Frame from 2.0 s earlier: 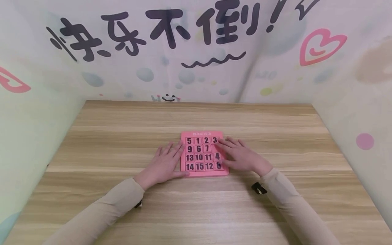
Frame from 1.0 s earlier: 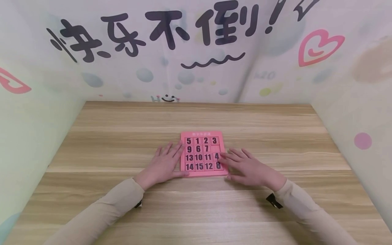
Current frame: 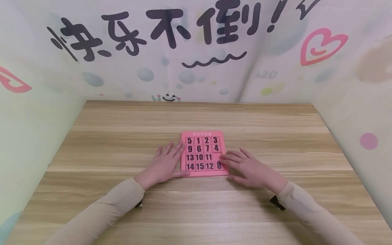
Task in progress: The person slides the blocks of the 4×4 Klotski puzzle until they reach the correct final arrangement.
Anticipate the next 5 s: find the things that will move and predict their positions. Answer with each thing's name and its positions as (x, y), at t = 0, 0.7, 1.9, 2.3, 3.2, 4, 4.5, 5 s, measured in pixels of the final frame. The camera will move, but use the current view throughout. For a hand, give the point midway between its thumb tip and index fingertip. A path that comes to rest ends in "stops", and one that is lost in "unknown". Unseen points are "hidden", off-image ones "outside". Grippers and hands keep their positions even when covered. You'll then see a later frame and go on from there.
pink tile number 8: (219, 165) (219, 163) (217, 156) stops
pink tile number 12: (209, 166) (209, 166) (210, 166) (218, 166) hidden hidden hidden hidden
pink tile number 15: (200, 166) (200, 166) (200, 166) (200, 166) (202, 166) hidden hidden (209, 167)
pink tile number 14: (190, 167) (190, 167) (190, 167) (190, 167) (190, 167) (190, 167) (191, 166) (200, 166)
right hand: (223, 169) (223, 176) (210, 178) (218, 177) (205, 177) (203, 176) (197, 178) (205, 177)

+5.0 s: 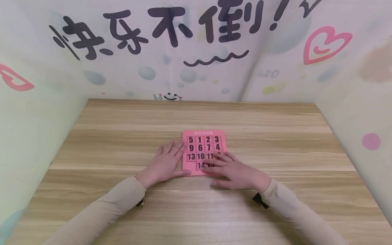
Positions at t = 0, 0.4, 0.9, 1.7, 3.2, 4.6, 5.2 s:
pink tile number 13: (191, 157) (191, 157) (191, 157) (191, 165) stops
pink tile number 9: (191, 148) (191, 148) (191, 148) (191, 148) (191, 151) (191, 157) (191, 157)
right hand: (206, 176) (203, 171) (195, 166) (197, 176) (196, 160) (192, 146) unknown

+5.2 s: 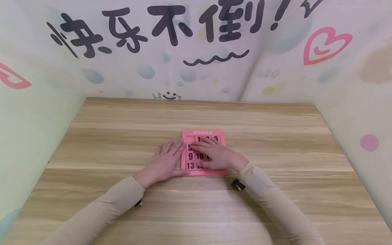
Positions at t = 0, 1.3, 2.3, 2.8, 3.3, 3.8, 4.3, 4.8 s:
pink tile number 2: (207, 138) (207, 141) (201, 140) stops
pink tile number 3: (216, 139) hidden hidden hidden (216, 140) (208, 140) stops

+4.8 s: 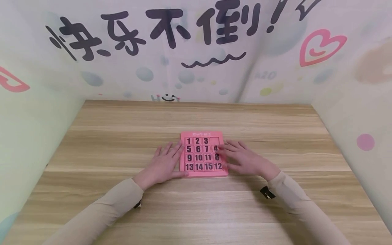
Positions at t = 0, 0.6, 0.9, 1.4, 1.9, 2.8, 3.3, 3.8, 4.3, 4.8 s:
pink tile number 4: (216, 149) (215, 141) stops
pink tile number 8: (217, 157) (217, 157) (217, 157) (216, 157) (217, 156) (216, 149) stops
pink tile number 12: (218, 166) (218, 166) (218, 166) (218, 166) (218, 166) (218, 166) (218, 166) (218, 166) (218, 163) (217, 155)
right hand: (219, 158) (217, 150) (218, 152) (220, 163) (222, 164) (221, 160) (221, 164) (224, 175) (224, 173) (223, 166)

